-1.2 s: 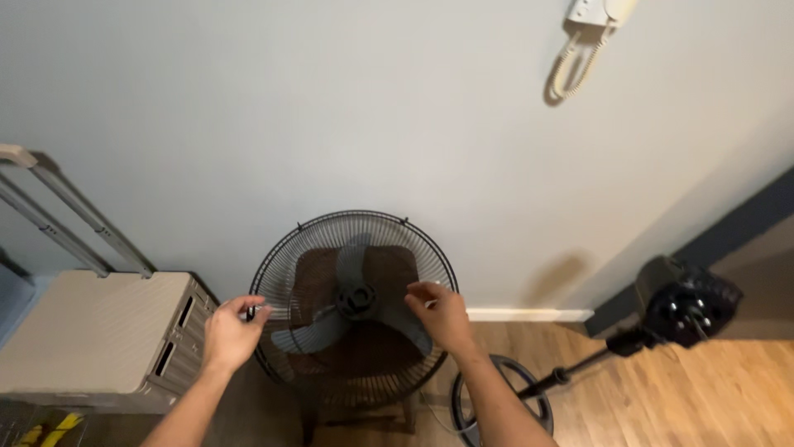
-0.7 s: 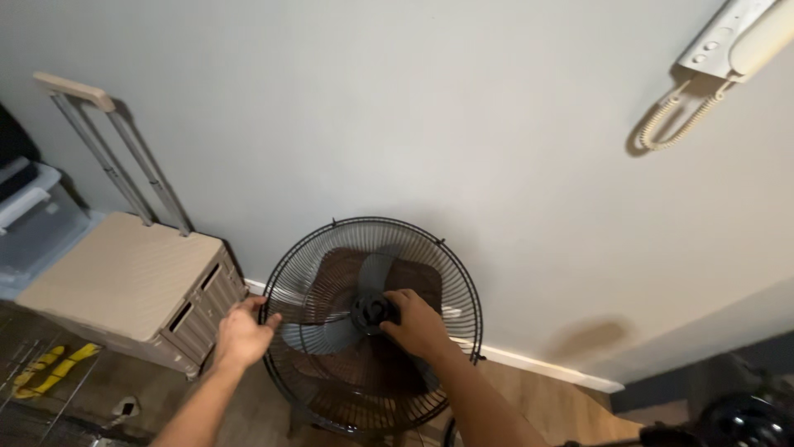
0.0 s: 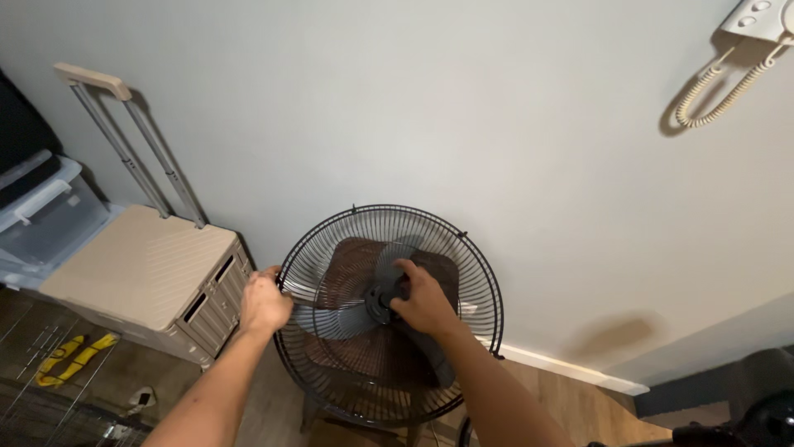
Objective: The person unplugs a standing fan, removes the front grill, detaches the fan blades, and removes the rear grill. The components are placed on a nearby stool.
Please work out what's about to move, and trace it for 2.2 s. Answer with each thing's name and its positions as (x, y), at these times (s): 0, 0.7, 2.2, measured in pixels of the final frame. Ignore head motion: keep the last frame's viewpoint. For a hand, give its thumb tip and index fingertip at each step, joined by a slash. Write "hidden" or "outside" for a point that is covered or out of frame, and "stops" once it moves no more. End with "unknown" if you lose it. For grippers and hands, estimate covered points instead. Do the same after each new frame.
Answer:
black wire rear fan grill with round center plate: (383, 302) (390, 301) (628, 409)
left hand: (287, 294)/(277, 268) (286, 282)/(281, 267) (469, 293)/(472, 276)
right hand: (395, 301)/(400, 269) (492, 297)/(509, 291) outside

